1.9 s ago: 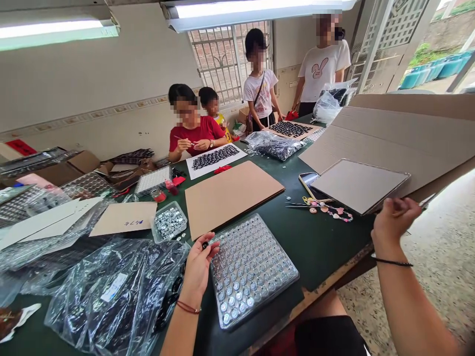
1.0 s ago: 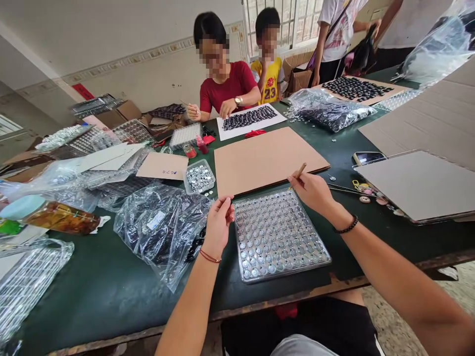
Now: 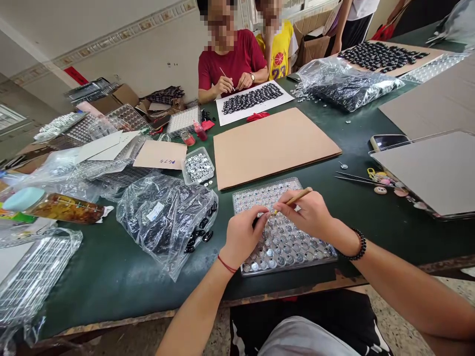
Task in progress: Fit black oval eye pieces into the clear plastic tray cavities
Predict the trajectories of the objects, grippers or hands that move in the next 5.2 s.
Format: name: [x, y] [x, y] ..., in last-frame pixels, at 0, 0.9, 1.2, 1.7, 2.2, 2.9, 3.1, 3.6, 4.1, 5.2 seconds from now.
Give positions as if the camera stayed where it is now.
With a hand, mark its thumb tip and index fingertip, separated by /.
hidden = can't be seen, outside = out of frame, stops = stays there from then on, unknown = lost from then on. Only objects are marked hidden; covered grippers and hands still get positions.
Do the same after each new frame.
wooden picker stick with yellow tip: [292, 200] [290, 218] [290, 219] [289, 205] [298, 194] [302, 190] [306, 198] [289, 210] [290, 222] [305, 215]
black oval eye piece: [256, 221] [253, 220] [252, 217] [245, 212] [236, 210] [246, 212] [249, 213] [259, 213] stops
left hand: [267, 217]/[273, 212] [266, 214]/[270, 207] [264, 212]/[269, 215] [258, 205]/[259, 210] [252, 203]/[253, 194] [224, 188]/[225, 192] [263, 210]/[265, 211] [269, 217]/[270, 208] [266, 215]/[271, 209] [272, 218]/[272, 208]
right hand: [276, 206]/[280, 211] [271, 220]/[275, 220] [270, 221]/[273, 220] [271, 209]/[272, 210] [279, 199]/[279, 204] [285, 196]/[284, 199] [287, 201]/[282, 204] [273, 213]/[270, 216] [271, 221]/[270, 223] [278, 218]/[276, 219]

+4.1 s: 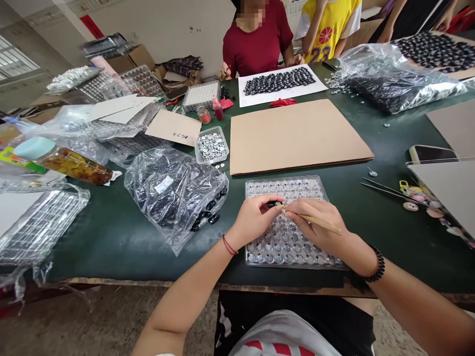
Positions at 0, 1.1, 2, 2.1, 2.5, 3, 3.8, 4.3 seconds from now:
wooden picker stick with yellow tip: [312, 220] [334, 216] [327, 225] [329, 219] [301, 184] [297, 188] stops
black oval eye piece: [274, 204] [278, 205] [277, 206] [276, 206] [281, 204] [283, 208] [286, 201] [285, 204]
left hand: [282, 207]/[287, 202] [290, 212]/[289, 201] [286, 210]/[289, 202] [285, 211]/[289, 203] [289, 211]/[293, 197] [291, 216]/[297, 200] [283, 208]/[284, 208] [286, 211]/[288, 200]
right hand: [289, 214]/[287, 217] [300, 213]/[296, 214] [293, 219]/[293, 223] [296, 214]/[296, 216] [291, 198]/[292, 199] [288, 208]/[286, 204] [288, 202]/[289, 200] [289, 202]/[287, 203]

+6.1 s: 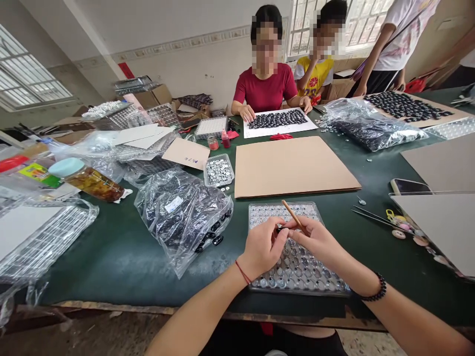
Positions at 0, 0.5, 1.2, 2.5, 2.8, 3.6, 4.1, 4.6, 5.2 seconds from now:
wooden picker stick with yellow tip: [295, 219] [297, 214] [254, 180] [322, 190] [326, 193] [318, 216] [312, 234] [317, 227] [326, 216]
black oval eye piece: [281, 228] [284, 227] [249, 191] [247, 185] stops
black oval eye piece: hidden hidden hidden hidden hidden [279, 232] [270, 228] [268, 222] [270, 224]
left hand: [285, 232]/[287, 226] [284, 230]/[286, 220] [283, 235]/[289, 232] [223, 236]/[220, 232] [220, 238]/[217, 243] [293, 230]/[299, 225] [284, 222]/[284, 230] [279, 218]/[278, 226] [289, 223]/[288, 220]
right hand: [285, 229]/[282, 229] [289, 227]/[285, 226] [254, 189]/[251, 189] [314, 192]/[309, 199] [318, 194]/[311, 199] [292, 228]/[287, 232] [296, 231]/[291, 230] [301, 224]/[298, 226] [312, 212]/[307, 220]

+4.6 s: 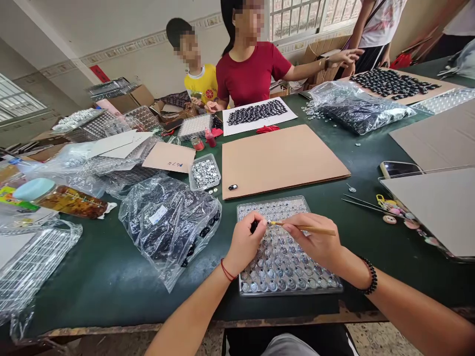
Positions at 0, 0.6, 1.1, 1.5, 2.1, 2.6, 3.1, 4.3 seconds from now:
wooden picker stick with yellow tip: [303, 227] [311, 215] [322, 211] [321, 212] [312, 227] [304, 237] [302, 244] [291, 201]
black oval eye piece: [255, 225] [258, 227] [226, 219] [246, 231] [268, 231] [269, 231] [267, 230] [280, 214]
round silver rhinestone: [269, 223] [277, 219] [279, 223] [277, 223] [274, 228] [273, 228] [271, 229] hidden
left hand: [265, 221]/[265, 229] [275, 225]/[275, 221] [222, 198]/[229, 198] [254, 209]/[257, 211] [281, 235]/[276, 233] [280, 236]/[279, 227] [277, 233]/[279, 226] [260, 217]/[260, 208]
right hand: [286, 226]/[283, 228] [296, 212]/[292, 220] [309, 208]/[301, 216] [306, 211]/[300, 220] [294, 225]/[290, 231] [286, 236]/[286, 240] [284, 241]/[283, 245] [284, 213]/[278, 207]

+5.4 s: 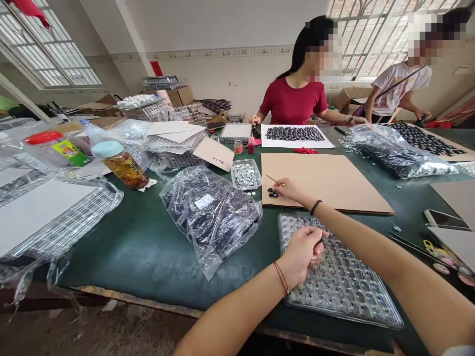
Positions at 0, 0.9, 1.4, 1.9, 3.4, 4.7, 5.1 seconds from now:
wooden picker stick with yellow tip: [276, 182] [368, 218] [359, 240] [377, 233] [378, 250] [356, 222] [345, 225]
black oval eye piece: hidden [338, 231] [339, 234] [328, 222] [340, 237] [345, 235] [350, 238]
round silver rhinestone: hidden hidden hidden [366, 230] [358, 236] [353, 236] [353, 240]
left hand: [325, 230]/[326, 236] [336, 232]/[326, 240] [331, 235]/[328, 243] [324, 223]/[320, 226] [339, 251]/[333, 242] [340, 245]/[337, 240] [336, 247]/[336, 228]
right hand: [274, 186]/[274, 189] [350, 216]/[342, 222] [345, 239]/[339, 244] [354, 228]/[347, 237] [356, 242]/[350, 249] [350, 227]/[351, 242] [335, 238]/[332, 229]

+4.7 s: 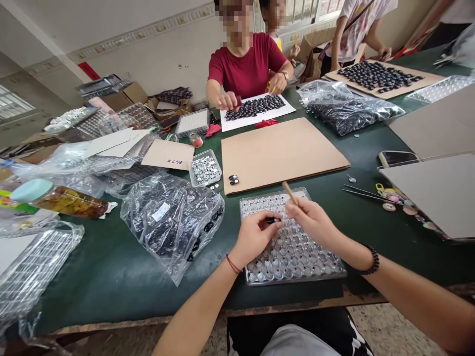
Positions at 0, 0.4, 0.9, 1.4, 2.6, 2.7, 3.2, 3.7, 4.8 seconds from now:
wooden picker stick with yellow tip: [293, 199] [287, 203] [276, 180] [232, 165] [297, 182] [306, 178] [297, 210] [298, 212] [321, 204]
black oval eye piece: [272, 220] [274, 223] [264, 192] [228, 175] [232, 172] stops
black oval eye piece: hidden hidden hidden hidden hidden [214, 223] [256, 220] [257, 220] [219, 204]
round silver rhinestone: [277, 220] [280, 221] hidden hidden [234, 171] stops
left hand: [283, 225]/[283, 219] [280, 227]/[279, 208] [219, 222]/[225, 215] [217, 221]/[217, 209] [222, 215]/[216, 221] [223, 209]/[218, 217] [276, 215]/[275, 211] [271, 214]/[271, 226] [217, 186]/[227, 186]
right hand: [287, 206]/[292, 219] [279, 219]/[277, 209] [267, 191]/[269, 190] [232, 172]/[234, 173] [289, 183]/[290, 192] [295, 179]/[293, 189] [284, 214]/[283, 218] [284, 218]/[282, 218] [302, 208]/[298, 212]

